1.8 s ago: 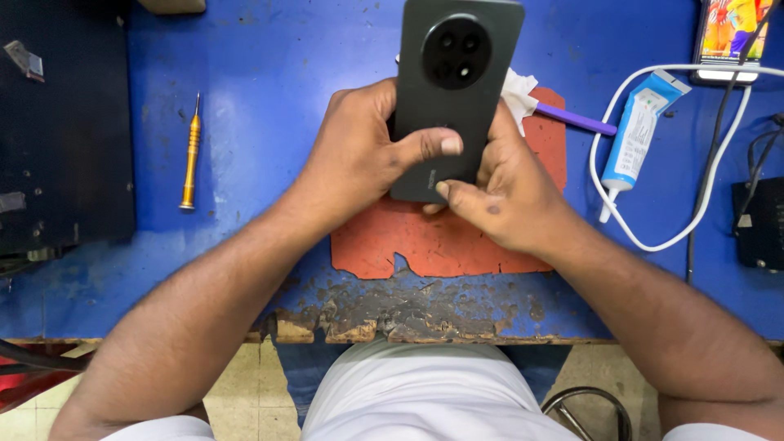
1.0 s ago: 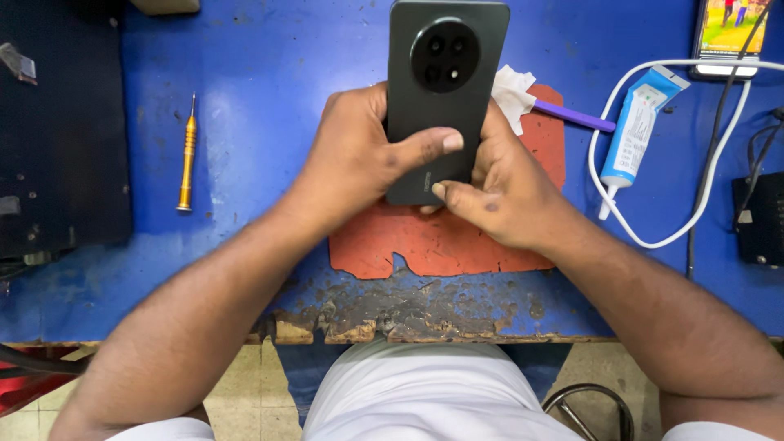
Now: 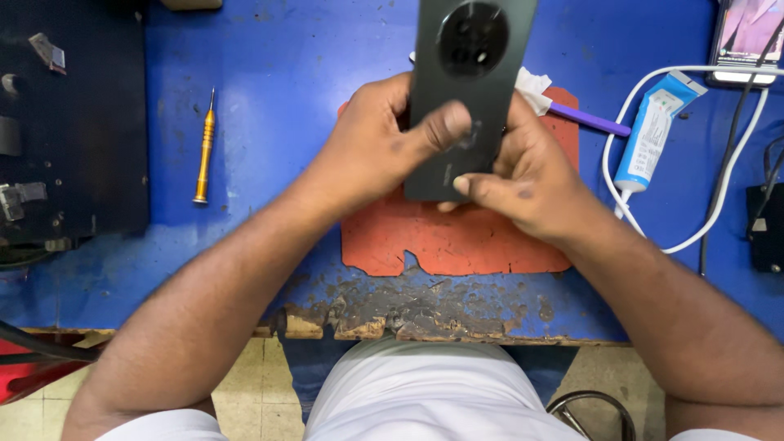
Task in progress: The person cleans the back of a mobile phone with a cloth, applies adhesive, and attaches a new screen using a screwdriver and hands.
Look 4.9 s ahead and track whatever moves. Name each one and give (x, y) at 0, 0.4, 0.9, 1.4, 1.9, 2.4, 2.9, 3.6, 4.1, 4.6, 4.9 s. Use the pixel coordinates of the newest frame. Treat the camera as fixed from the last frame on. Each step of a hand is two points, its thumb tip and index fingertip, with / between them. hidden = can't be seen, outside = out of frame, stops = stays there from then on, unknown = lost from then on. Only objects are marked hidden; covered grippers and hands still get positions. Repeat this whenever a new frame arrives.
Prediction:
dark green Realme smartphone: (463, 98) (477, 90) (470, 97) (472, 96) (452, 116) (465, 102) (445, 120) (446, 115) (425, 89) (434, 93) (437, 96)
left hand: (464, 125)/(461, 112) (448, 141)/(455, 93) (475, 140)/(451, 114) (452, 131)/(455, 111) (487, 153)/(467, 127) (453, 137)/(459, 114) (485, 157)/(464, 132) (472, 138)/(464, 117) (402, 30)/(439, 78) (413, 46)/(438, 96) (418, 51)/(443, 97)
right hand: (461, 176)/(459, 92) (465, 168)/(473, 70) (467, 179)/(470, 91) (467, 174)/(471, 80) (459, 198)/(453, 106) (465, 182)/(461, 95) (455, 204)/(457, 100) (450, 194)/(460, 87) (740, 10)/outside (769, 10)/(750, 12) (771, 19)/outside

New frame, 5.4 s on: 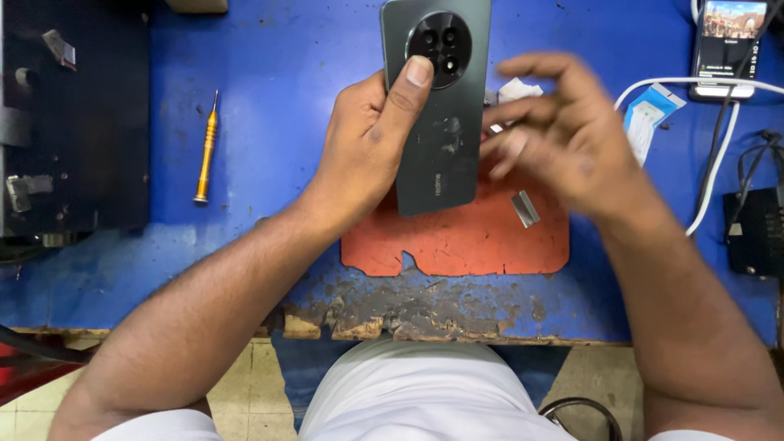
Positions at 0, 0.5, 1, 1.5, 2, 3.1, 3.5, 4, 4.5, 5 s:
dark green Realme smartphone: (437, 107) (458, 113) (482, 124) (471, 149) (468, 156) (469, 158) (469, 165) (470, 166) (470, 165) (457, 144)
left hand: (415, 70)/(441, 106) (406, 41)/outside (470, 169)/(445, 95) (469, 139)/(452, 116) (471, 156)/(447, 138) (483, 162)/(458, 128) (497, 181)/(466, 135) (492, 166)/(481, 126) (472, 153)/(473, 124) (409, 61)/(413, 55)
right hand: (504, 142)/(510, 69) (500, 167)/(491, 122) (540, 95)/(536, 77) (522, 119)/(514, 95) (513, 131)/(508, 102) (489, 174)/(494, 88) (486, 204)/(489, 96) (481, 203)/(486, 97) (477, 203)/(488, 96) (502, 152)/(506, 53)

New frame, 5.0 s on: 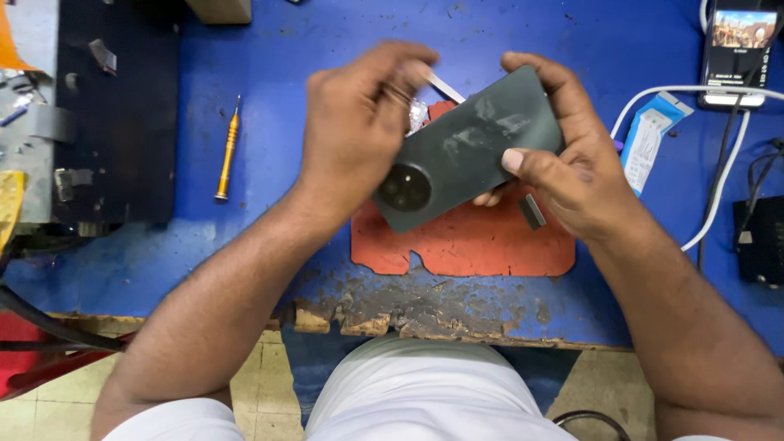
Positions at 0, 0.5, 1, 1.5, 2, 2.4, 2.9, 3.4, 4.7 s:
dark green Realme smartphone: (466, 149) (474, 105) (475, 122) (470, 118) (433, 210) (408, 219) stops
small white cloth: (527, 94) (527, 94) (527, 94) (524, 102) (521, 109) (567, 112) hidden hidden hidden
left hand: (422, 70)/(426, 65) (444, 131)/(464, 67) (431, 138)/(449, 44) (407, 139)/(440, 44) (418, 178)/(444, 170) (398, 120)/(420, 121) (415, 108)/(431, 101) (411, 89)/(417, 80) (422, 97)/(416, 96)
right hand: (509, 157)/(513, 65) (452, 204)/(493, 86) (589, 99)/(609, 13) (560, 116)/(573, 37) (526, 104)/(533, 90) (583, 76)/(599, 97) unknown

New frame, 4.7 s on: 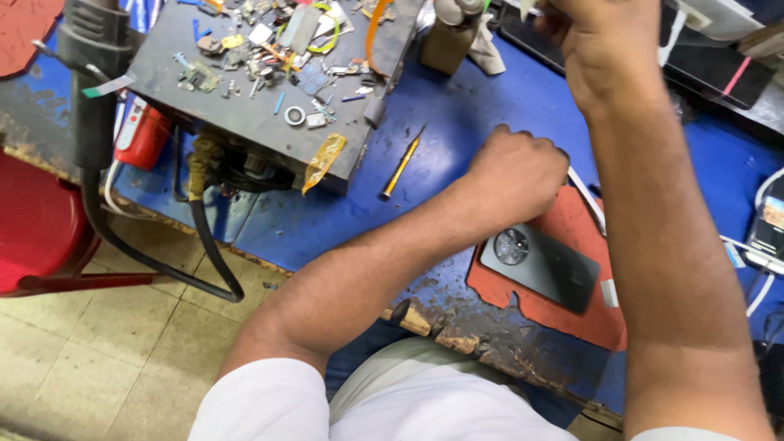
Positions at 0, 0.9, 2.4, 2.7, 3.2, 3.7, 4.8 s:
small white cloth: hidden (530, 276) (558, 271) (596, 301) (615, 273) stops
left hand: (553, 178)/(545, 175) (570, 191)/(541, 196) (65, 276)/(74, 295) (36, 215)/(43, 227) (118, 186)/(84, 182) unknown

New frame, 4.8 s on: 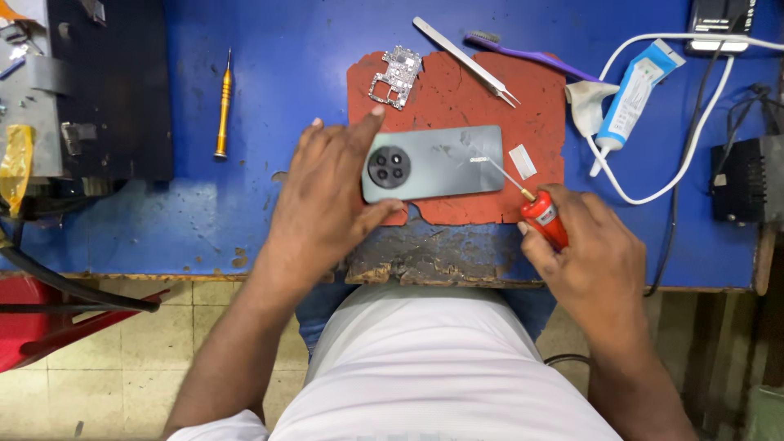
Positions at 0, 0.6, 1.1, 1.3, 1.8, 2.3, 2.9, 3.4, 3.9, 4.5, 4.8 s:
dark green Realme smartphone: (432, 164) (442, 169) (442, 170) (442, 170) (446, 170) (445, 171) (443, 172) (463, 178) (450, 173) stops
red rotary tool with thin metal shaft: (545, 220) (531, 224) (531, 225) (531, 222) (527, 223) (528, 223) (535, 219) stops
left hand: (399, 206)/(376, 109) (419, 231)/(385, 151) (421, 232)/(384, 152) (422, 232)/(385, 153) (423, 232)/(384, 155) (424, 232)/(384, 156) (423, 232)/(383, 154) (423, 231)/(395, 156) (417, 224)/(386, 152) stops

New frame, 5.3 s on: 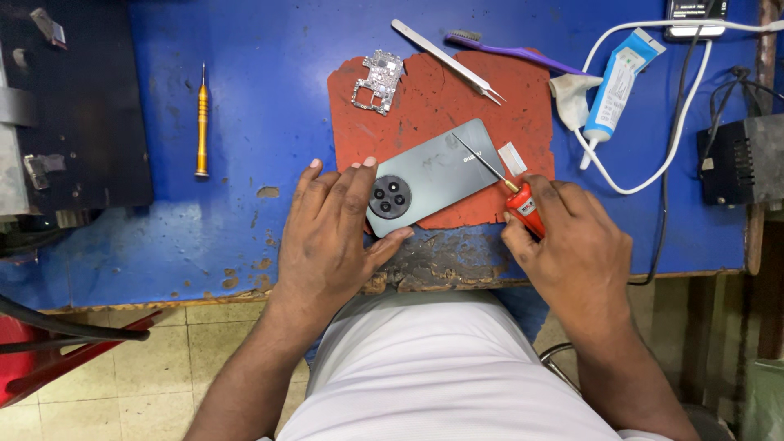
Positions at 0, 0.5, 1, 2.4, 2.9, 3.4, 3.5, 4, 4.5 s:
dark green Realme smartphone: (430, 178) (432, 178) (430, 178) (430, 178) (430, 178) (430, 178) (430, 178) (421, 170) (423, 143)
red rotary tool with thin metal shaft: (526, 208) (520, 210) (506, 237) (514, 221) (497, 248) (564, 198) (572, 189) (585, 161) (598, 156)
blue and white adhesive tube: (616, 87) (616, 87) (616, 87) (616, 87) (616, 87) (616, 87) (618, 88) (619, 61) (627, 57)
left hand: (410, 237)/(369, 162) (411, 236)/(370, 162) (413, 246)/(388, 180) (335, 195)/(339, 198) (368, 236)/(364, 233) (345, 203)/(340, 214) (325, 205)/(336, 197) (394, 229)/(370, 152) (427, 159)/(384, 91)
right hand: (507, 215)/(530, 178) (504, 215)/(526, 179) (492, 245)/(497, 206) (505, 230)/(509, 190) (491, 254)/(485, 214) (538, 203)/(562, 162) (542, 194)/(573, 156) (561, 172)/(592, 142) (452, 176)/(413, 105)

